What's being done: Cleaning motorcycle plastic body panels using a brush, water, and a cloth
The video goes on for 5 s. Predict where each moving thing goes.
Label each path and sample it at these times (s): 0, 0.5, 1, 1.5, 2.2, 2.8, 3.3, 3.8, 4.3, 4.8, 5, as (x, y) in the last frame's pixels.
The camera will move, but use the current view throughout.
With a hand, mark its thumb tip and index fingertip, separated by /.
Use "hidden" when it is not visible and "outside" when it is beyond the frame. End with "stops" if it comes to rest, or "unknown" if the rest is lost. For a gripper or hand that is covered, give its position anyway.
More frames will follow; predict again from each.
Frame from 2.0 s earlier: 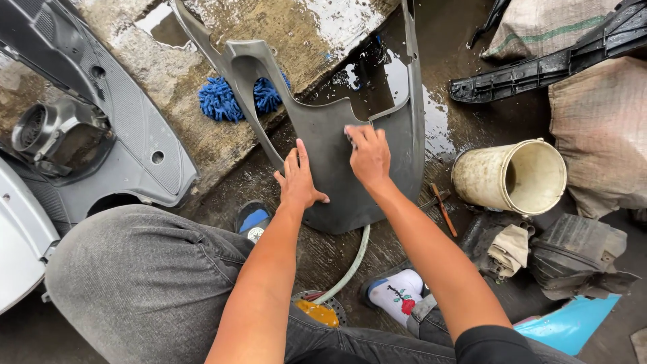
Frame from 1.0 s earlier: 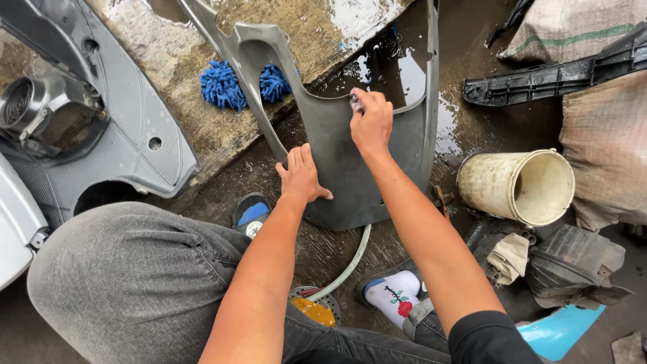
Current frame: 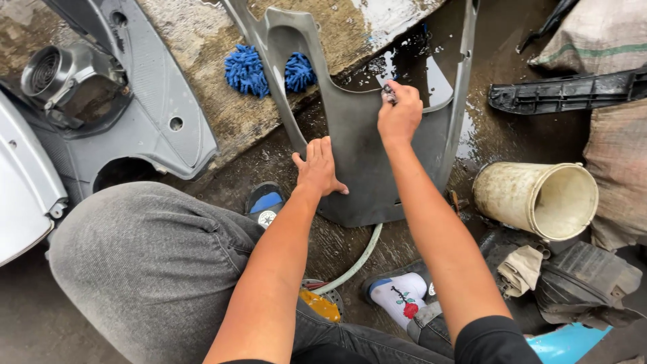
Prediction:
dark gray plastic motorcycle body panel: (359, 126) (384, 130) (393, 132) (393, 128) (389, 128) (352, 142) (365, 120) (354, 137) (368, 122) stops
small crumpled scrubbing cloth: (388, 94) (329, 97) (340, 126) (338, 127) (337, 121) (348, 112) (360, 152) (360, 122) (360, 152) (352, 176) (343, 167)
left hand: (346, 190)/(326, 139) (348, 189)/(326, 136) (348, 188)/(327, 134) (346, 187)/(328, 134) (345, 188)/(326, 137) (344, 188)/(326, 138) (342, 189)/(325, 137) (341, 190)/(327, 138) (341, 190)/(328, 138) (326, 188)/(317, 140) (326, 188)/(319, 145)
right hand: (385, 100)/(386, 85) (337, 101)/(322, 91) (348, 126)/(335, 124) (344, 125)/(331, 123) (343, 121)/(330, 118) (355, 113)/(342, 109) (370, 153)/(354, 150) (369, 123)/(354, 117) (371, 157)/(356, 147) (356, 176)/(346, 169) (352, 167)/(338, 161)

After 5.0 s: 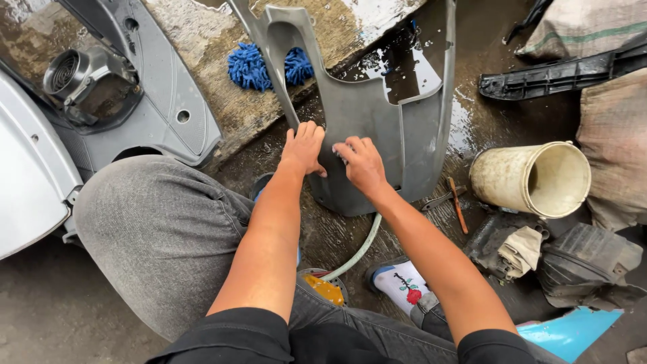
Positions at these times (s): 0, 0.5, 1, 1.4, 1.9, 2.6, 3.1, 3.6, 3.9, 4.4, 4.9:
dark gray plastic motorcycle body panel: (362, 114) (362, 111) (376, 118) (365, 117) (377, 119) (364, 119) (362, 116) (359, 113) (360, 118) (351, 113) (362, 119)
small crumpled scrubbing cloth: (341, 154) (334, 143) (330, 131) (339, 159) (335, 131) (345, 174) (352, 151) (358, 139) (363, 159) (368, 127) (372, 153)
right hand: (349, 154)/(335, 148) (343, 142)/(329, 138) (337, 128)/(327, 125) (348, 159)/(334, 152) (344, 132)/(329, 124) (354, 173)/(338, 167) (358, 153)/(347, 142) (354, 139)/(354, 131) (357, 157)/(360, 149) (361, 127)/(366, 120) (365, 149)/(369, 142)

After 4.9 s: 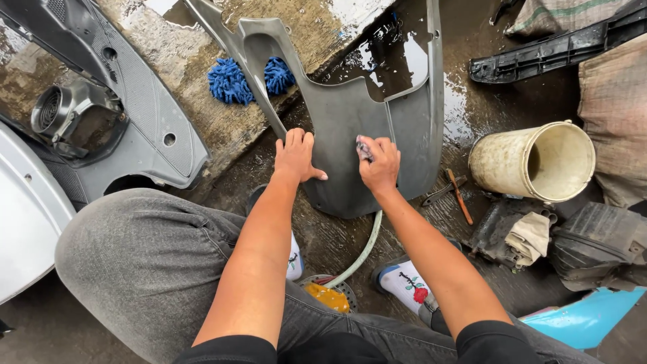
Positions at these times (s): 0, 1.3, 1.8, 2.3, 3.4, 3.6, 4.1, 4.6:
dark gray plastic motorcycle body panel: (349, 116) (333, 121) (338, 119) (343, 119) (350, 119) stops
small crumpled scrubbing cloth: (364, 151) (352, 94) (359, 89) (370, 110) (388, 157) (381, 129) (390, 169) (385, 151)
right hand: (356, 147)/(359, 140) (349, 99)/(351, 87) (354, 94)/(361, 84) (368, 115)/(369, 103) (381, 158)/(381, 149) (374, 131)/(375, 121) (386, 167)/(382, 161) (385, 150)/(379, 144)

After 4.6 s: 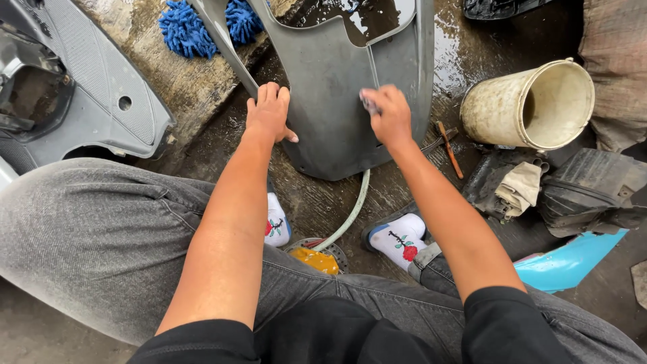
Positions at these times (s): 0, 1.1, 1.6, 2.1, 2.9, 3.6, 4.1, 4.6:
small crumpled scrubbing cloth: (369, 103) (341, 127) (326, 134) (306, 128) (325, 159) (320, 136) (346, 172) hidden
left hand: (296, 142)/(282, 100) (296, 141)/(281, 98) (298, 141)/(284, 98) (296, 141)/(283, 101) (300, 140)/(282, 97) (301, 140)/(282, 96) (308, 135)/(285, 96) (306, 136)/(282, 96)
right hand: (369, 102)/(361, 95) (345, 127)/(330, 121) (327, 128)/(316, 127) (313, 126)/(299, 124) (333, 156)/(315, 151) (324, 132)/(309, 129) (346, 170)/(341, 170) (323, 177)/(322, 175)

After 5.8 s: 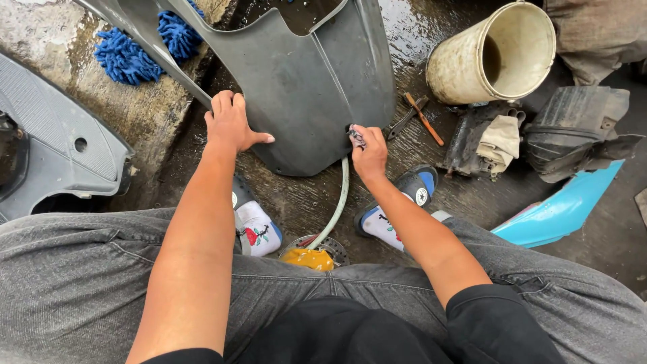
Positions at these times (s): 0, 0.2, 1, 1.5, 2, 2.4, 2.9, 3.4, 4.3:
small crumpled scrubbing cloth: (356, 138) (351, 142) (344, 146) (325, 133) (304, 164) (367, 145) (335, 164) hidden hidden
right hand: (350, 137)/(353, 128) (345, 141)/(346, 132) (341, 146)/(339, 137) (325, 130)/(317, 123) (310, 162)/(296, 158) (363, 144)/(365, 137) (338, 164)/(329, 159) (268, 176)/(263, 169) (267, 177)/(260, 172)

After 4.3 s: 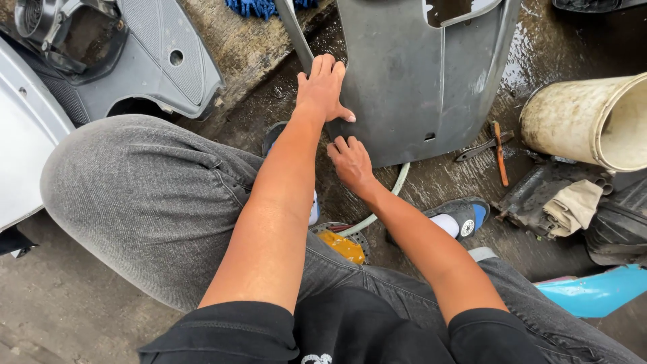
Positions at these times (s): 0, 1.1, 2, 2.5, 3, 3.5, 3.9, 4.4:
dark gray plastic motorcycle body panel: (394, 49) (394, 46) (392, 73) (371, 72) (475, 52) (531, 56) (505, 40) outside
small crumpled scrubbing cloth: hidden hidden (585, 123) (577, 119) (573, 118) outside (580, 41) (556, 52)
left hand: (350, 120)/(338, 73) (347, 118)/(334, 70) (345, 123)/(332, 62) (314, 87)/(309, 90) (387, 64)/(383, 53) (483, 34)/(481, 16) (489, 45)/(490, 7) (496, 46)/(497, 10)
right hand: (336, 153)/(332, 146) (334, 146)/(331, 140) (570, 136)/(573, 120) (571, 127)/(576, 116) (574, 126)/(574, 110) outside (555, 48)/(574, 17) (562, 43)/(554, 22)

